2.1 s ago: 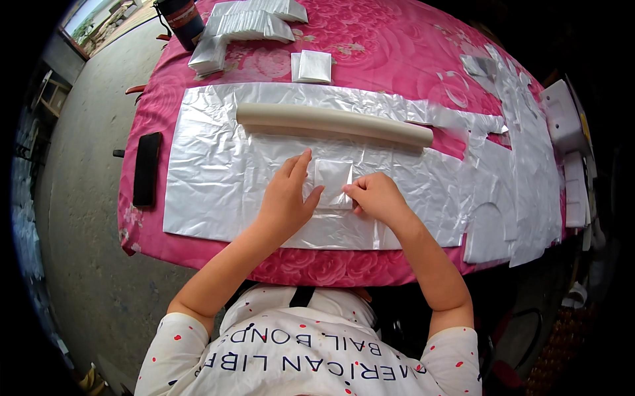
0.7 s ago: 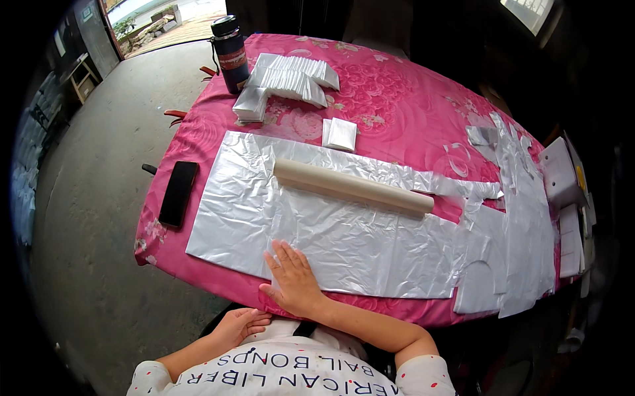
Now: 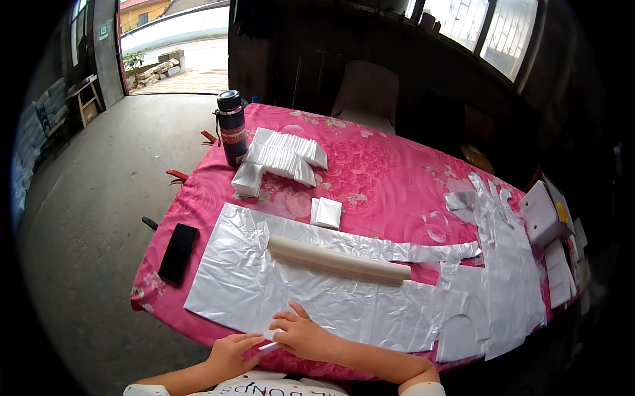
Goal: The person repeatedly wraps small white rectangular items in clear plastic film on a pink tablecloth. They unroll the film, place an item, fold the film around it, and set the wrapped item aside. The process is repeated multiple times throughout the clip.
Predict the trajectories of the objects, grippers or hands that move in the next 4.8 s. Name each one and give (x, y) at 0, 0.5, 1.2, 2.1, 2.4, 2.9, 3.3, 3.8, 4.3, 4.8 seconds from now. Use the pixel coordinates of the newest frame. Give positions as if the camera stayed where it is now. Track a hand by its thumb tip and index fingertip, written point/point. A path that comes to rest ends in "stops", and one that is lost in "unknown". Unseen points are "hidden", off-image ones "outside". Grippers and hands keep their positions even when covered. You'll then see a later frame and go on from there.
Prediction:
white plastic tube: (338, 260) (338, 260) (335, 263) (337, 267) (348, 278) (352, 299) (360, 306) stops
folded white plastic bag: (269, 347) (335, 214) (357, 204) stops
translucent plastic bag: hidden hidden hidden hidden hidden (313, 285) (318, 284) (313, 283) (326, 291) (297, 285)
left hand: (262, 356)/(261, 341) (276, 352)/(278, 339) (294, 344)/(299, 334) (298, 341)/(303, 334) (300, 338)/(306, 327) (353, 340)/(357, 305) (366, 343)/(369, 310) (366, 339)/(368, 308) (368, 324)/(365, 310) (234, 280)/(239, 272)
right hand: (280, 342)/(279, 340) (336, 211)/(341, 209) (343, 262)/(353, 244) (358, 281)/(359, 261) (345, 309)/(364, 279) (357, 324)/(363, 305) (437, 307)/(445, 293) (466, 305)/(469, 302) (366, 336)/(371, 325) (345, 366)/(367, 354)

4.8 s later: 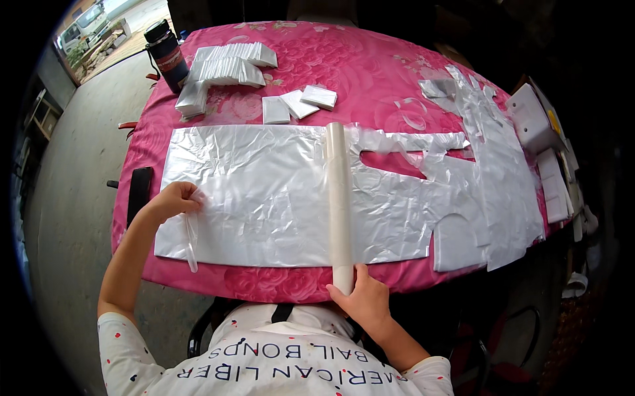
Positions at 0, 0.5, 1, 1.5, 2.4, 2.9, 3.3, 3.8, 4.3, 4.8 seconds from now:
white plastic tube: (339, 206) (350, 208) (343, 216) (344, 216) (344, 216) (344, 216) (344, 216) (344, 216) (238, 212) (188, 212)
translucent plastic bag: (268, 198) (262, 193) (262, 193) (264, 194) (252, 191) (254, 191) (250, 188) (248, 193) (211, 194) (192, 195)
left hand: (198, 208)/(203, 198) (298, 212)/(307, 189) (332, 233)/(331, 202) (334, 233)/(332, 202) (333, 234)/(326, 202) (265, 219)/(253, 186) (265, 219)/(252, 187) (241, 208)/(229, 179) (181, 228)/(179, 202) (184, 277)/(167, 253)
right hand: (332, 285)/(356, 267) (344, 287)/(360, 277) (343, 270)/(360, 264) (372, 136)/(368, 131) (203, 203)/(212, 159) (272, 155)/(276, 142) (399, 120)/(400, 119) (363, 244)/(366, 210) (219, 282)/(195, 256) (181, 219)/(168, 195)

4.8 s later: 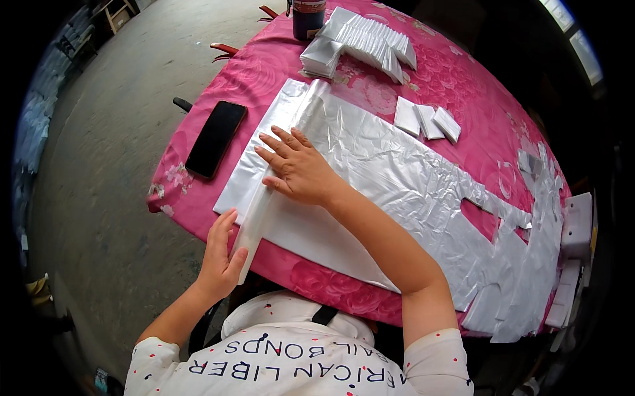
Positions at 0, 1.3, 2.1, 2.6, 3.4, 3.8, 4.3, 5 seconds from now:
white plastic tube: (275, 176) (362, 199) (333, 234) (319, 254) (311, 278) (350, 278) (384, 241) (464, 226)
translucent plastic bag: (283, 158) (377, 178) (350, 218) (346, 227) (421, 217) (390, 214) (398, 203) (392, 217)
left hand: (245, 250)/(233, 214) (320, 287)/(330, 278) (292, 272)/(295, 280) (286, 296)/(286, 289) (267, 316)/(273, 298) (296, 285)/(312, 260) (351, 305)/(375, 265) (352, 306)/(380, 263)
right hand: (264, 181)/(258, 147) (347, 203)/(347, 185) (380, 193)/(375, 187) (413, 182)/(403, 183) (482, 191)/(480, 192) (457, 177)/(454, 179) (442, 163)/(447, 155) (455, 242)/(470, 217)

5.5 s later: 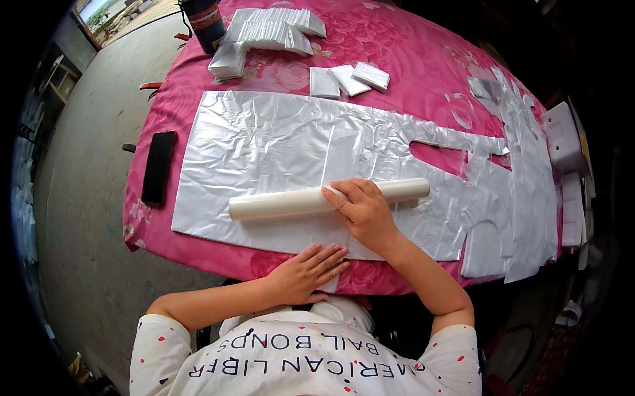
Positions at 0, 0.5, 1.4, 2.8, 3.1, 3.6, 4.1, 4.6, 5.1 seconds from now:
white plastic tube: (329, 198) (350, 132) stops
translucent plastic bag: (337, 178) (331, 210) (338, 210) (340, 211) (342, 195) (340, 191) (347, 198) (348, 200) (295, 246)
left hand: (328, 298)/(346, 262) (313, 294)/(327, 276) (322, 249)/(330, 212) (317, 241)/(340, 222) (324, 223)/(330, 196) (330, 200)/(325, 162) (358, 228)/(342, 175) (358, 229)/(342, 174) (259, 284)/(269, 286)
right hand: (343, 208)/(328, 188) (349, 212)/(333, 198) (350, 228)/(347, 219) (354, 229)/(345, 223) (356, 213)/(354, 207) (354, 194)/(356, 205) (353, 196)/(356, 203) (362, 209)/(371, 196) (263, 234)/(275, 184)

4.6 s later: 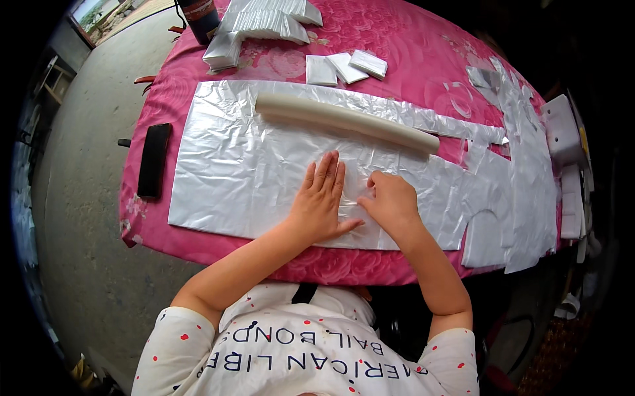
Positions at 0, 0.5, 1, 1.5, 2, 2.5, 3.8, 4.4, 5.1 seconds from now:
white plastic tube: (348, 119) (348, 119) (348, 119) (348, 119) (348, 119) (348, 119) (384, 194) stops
translucent plastic bag: (347, 188) (292, 238) (246, 277) (267, 233) (299, 170) (377, 63) (382, 66) stops
translucent plastic bag: hidden (302, 169) (302, 169) (302, 169) (302, 169) (302, 169) (323, 168) (326, 168) (297, 164)
left hand: (357, 218)/(341, 162) (258, 276)/(268, 278) (247, 291)/(245, 291) (264, 288)/(265, 282) (259, 262)/(260, 234) (253, 261)/(255, 234) (381, 251)/(395, 204) (388, 232)/(387, 212) (222, 172)/(222, 166)
right hand: (361, 198)/(370, 185) (261, 225)/(272, 174) (240, 281)/(233, 243) (279, 291)/(235, 265) (318, 173)/(315, 165) (375, 82)/(388, 69) (499, 215)/(501, 211) (381, 250)/(390, 238) (373, 275)/(382, 272)

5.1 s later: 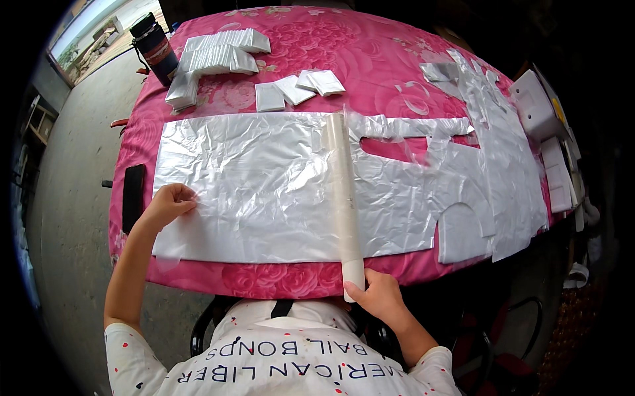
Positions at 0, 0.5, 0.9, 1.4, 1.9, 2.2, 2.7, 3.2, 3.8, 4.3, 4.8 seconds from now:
white plastic tube: (346, 206) (349, 207) (348, 206) (348, 206) (348, 206) (348, 206) (348, 206) (348, 206) (347, 207) (304, 205) (255, 209)
translucent plastic bag: (263, 188) (259, 186) (259, 186) (257, 185) (258, 185) (261, 185) (259, 185) (266, 171) (256, 185) (243, 186) (227, 190)
left hand: (193, 205)/(193, 199) (334, 226)/(336, 194) (333, 232)/(333, 197) (338, 231)/(336, 197) (337, 232)/(334, 197) (337, 233)/(336, 197) (336, 232)/(334, 198) (342, 232)/(336, 197) (323, 148)/(323, 134) (246, 127)/(251, 125) (195, 234)/(198, 221)
right hand: (344, 285)/(355, 281) (344, 287)/(355, 285) (346, 228)/(359, 234) (396, 115)/(380, 115) (420, 100)/(408, 92) (428, 109)/(418, 102) (425, 108)/(418, 109) (211, 155)/(208, 137) (352, 208)/(351, 183) (271, 246)/(262, 212) (263, 239)/(249, 208)

